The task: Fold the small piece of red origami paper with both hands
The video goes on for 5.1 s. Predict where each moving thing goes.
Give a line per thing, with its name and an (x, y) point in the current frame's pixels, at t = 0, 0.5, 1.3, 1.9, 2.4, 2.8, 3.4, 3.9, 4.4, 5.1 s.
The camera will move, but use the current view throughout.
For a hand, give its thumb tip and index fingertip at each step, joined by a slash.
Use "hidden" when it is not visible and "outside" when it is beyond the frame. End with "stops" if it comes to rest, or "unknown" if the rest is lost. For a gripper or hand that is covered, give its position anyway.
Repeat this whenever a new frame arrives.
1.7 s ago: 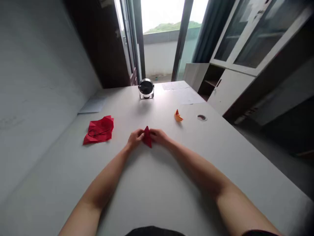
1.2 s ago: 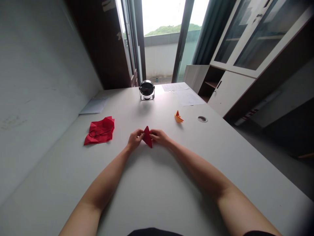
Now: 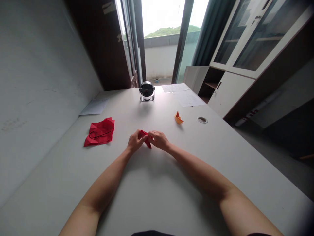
right hand: (148, 138)/(150, 139) (149, 136)/(150, 138) (147, 138)/(149, 139) (149, 136)/(150, 136) (150, 136)/(150, 136) (152, 134)/(151, 132) (152, 134)/(150, 132) (151, 137)/(147, 134) stops

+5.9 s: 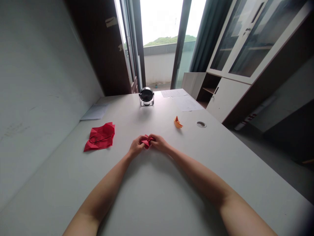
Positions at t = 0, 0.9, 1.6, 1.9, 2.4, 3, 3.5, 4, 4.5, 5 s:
right hand: (151, 142)/(148, 141) (151, 142)/(148, 142) (151, 142)/(148, 141) (149, 143)/(148, 141) (150, 138)/(153, 140) (153, 136)/(153, 134) (150, 138)/(149, 136) stops

